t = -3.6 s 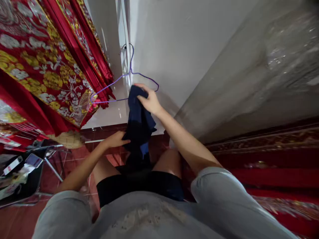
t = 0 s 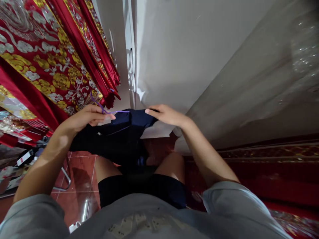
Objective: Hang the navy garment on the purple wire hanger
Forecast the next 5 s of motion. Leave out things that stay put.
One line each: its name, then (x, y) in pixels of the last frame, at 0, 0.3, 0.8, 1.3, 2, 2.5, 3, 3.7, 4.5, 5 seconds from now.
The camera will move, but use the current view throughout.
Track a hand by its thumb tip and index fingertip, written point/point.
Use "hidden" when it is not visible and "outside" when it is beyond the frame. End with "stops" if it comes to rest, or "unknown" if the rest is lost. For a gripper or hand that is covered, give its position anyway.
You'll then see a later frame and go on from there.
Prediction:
navy garment: (120, 134) (130, 121) (137, 121) (138, 115) (141, 115) (141, 122) (139, 118) (144, 118) (125, 143) (139, 136)
purple wire hanger: (110, 113) (115, 74) (128, 79) (131, 82) stops
left hand: (109, 114)/(113, 117) (100, 93)/(97, 84) (132, 128)/(134, 117) (137, 133)/(137, 134) (135, 101)/(125, 99) (136, 94)/(134, 89) (133, 97)/(133, 88) (133, 95)/(127, 92) (116, 126)/(113, 124) (131, 132)/(129, 138)
right hand: (143, 112)/(144, 114) (162, 71)/(161, 84) (180, 86)/(174, 93) (157, 125)/(160, 120) (139, 137)/(140, 139) (140, 99)/(138, 91) (134, 96)/(133, 97) unknown

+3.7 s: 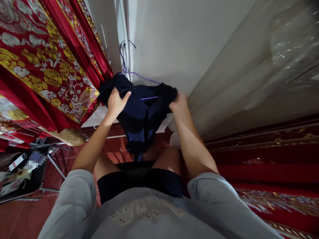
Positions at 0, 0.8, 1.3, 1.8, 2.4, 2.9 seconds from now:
navy garment: (140, 114) (122, 140) (136, 133) (137, 130) (142, 124) (127, 127)
left hand: (128, 92)/(122, 89) (112, 123)/(109, 122) (128, 129)/(126, 135) (113, 146)/(111, 149) (134, 125)/(130, 130) (102, 123)/(97, 130)

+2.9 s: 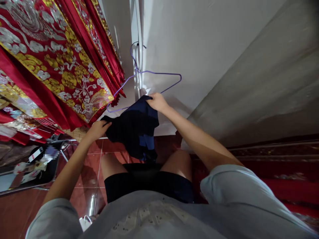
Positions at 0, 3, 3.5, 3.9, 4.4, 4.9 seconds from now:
navy garment: (137, 128) (137, 132) (143, 112) (139, 112) (142, 111) (145, 109)
purple wire hanger: (141, 83) (139, 103) (139, 70) (144, 74) stops
left hand: (112, 123)/(107, 130) (131, 100)/(137, 95) (121, 113)/(117, 107) (133, 126)/(130, 124) (138, 137)/(135, 131) (143, 136)/(143, 139)
right hand: (147, 100)/(147, 104) (184, 99)/(183, 105) (180, 77)/(175, 86) (148, 120)/(149, 125) (144, 134)/(146, 138) (144, 129)/(145, 132)

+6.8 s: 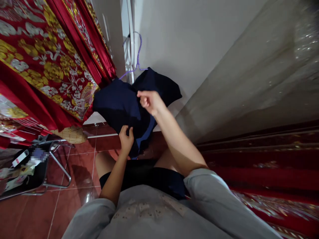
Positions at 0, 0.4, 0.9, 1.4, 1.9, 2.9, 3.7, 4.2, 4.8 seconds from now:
navy garment: (136, 112) (136, 111) (138, 109) (142, 110) (141, 129) (143, 122) (149, 113) (145, 112) (131, 123)
purple wire hanger: (136, 70) (136, 70) (136, 70) (136, 70) (136, 70) (153, 76) (136, 71) (135, 71) (117, 87)
left hand: (131, 128)/(131, 131) (127, 101)/(127, 93) (115, 79)/(116, 81) (118, 119)/(117, 122) (138, 122)/(138, 124) (113, 118)/(107, 122) (112, 82)/(116, 84) (110, 87)/(109, 87) (119, 82)/(127, 85)
right hand: (136, 94)/(138, 98) (132, 85)/(138, 91) (134, 108)/(137, 110) (142, 116)/(144, 118) (140, 109)/(140, 110) (159, 97)/(168, 101) (180, 80)/(182, 81) unknown

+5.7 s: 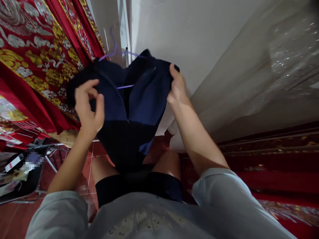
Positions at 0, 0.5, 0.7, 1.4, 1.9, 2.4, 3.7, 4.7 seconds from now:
navy garment: (127, 110) (136, 120) (137, 118) (129, 112) (135, 112) (135, 114) (141, 118) (132, 135)
purple wire hanger: (119, 58) (131, 80) stops
left hand: (103, 95)/(99, 81) (134, 122)/(131, 111) (132, 117)/(132, 111) (129, 128)/(128, 126) (134, 140)/(135, 134) (139, 134)/(137, 137) unknown
right hand: (165, 63)/(158, 65) (182, 97)/(173, 88) (184, 96)/(175, 88) (133, 130)/(134, 137) (137, 136)/(136, 140) (138, 86)/(136, 94) (142, 128)/(141, 131) (128, 114)/(135, 111)

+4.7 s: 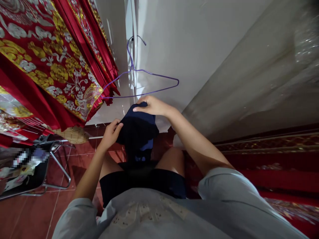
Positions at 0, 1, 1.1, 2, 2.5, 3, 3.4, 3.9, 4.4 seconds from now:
navy garment: (138, 131) (137, 129) (140, 124) (151, 113) (148, 113) (142, 108) (130, 149) (138, 103) hidden
purple wire hanger: (136, 82) (145, 83) (149, 80) (133, 74) (132, 75) (113, 76) (131, 115) (146, 54) (140, 70)
left hand: (124, 124)/(123, 128) (111, 101)/(110, 105) (111, 107)/(109, 110) (111, 85)/(113, 88) (103, 83)/(107, 83) (112, 83)/(111, 84) (150, 110)/(142, 113) (109, 109)/(119, 110) unknown
right hand: (133, 110)/(140, 107) (152, 103)/(160, 108) (155, 101)/(162, 107) (186, 79)/(187, 79) unknown

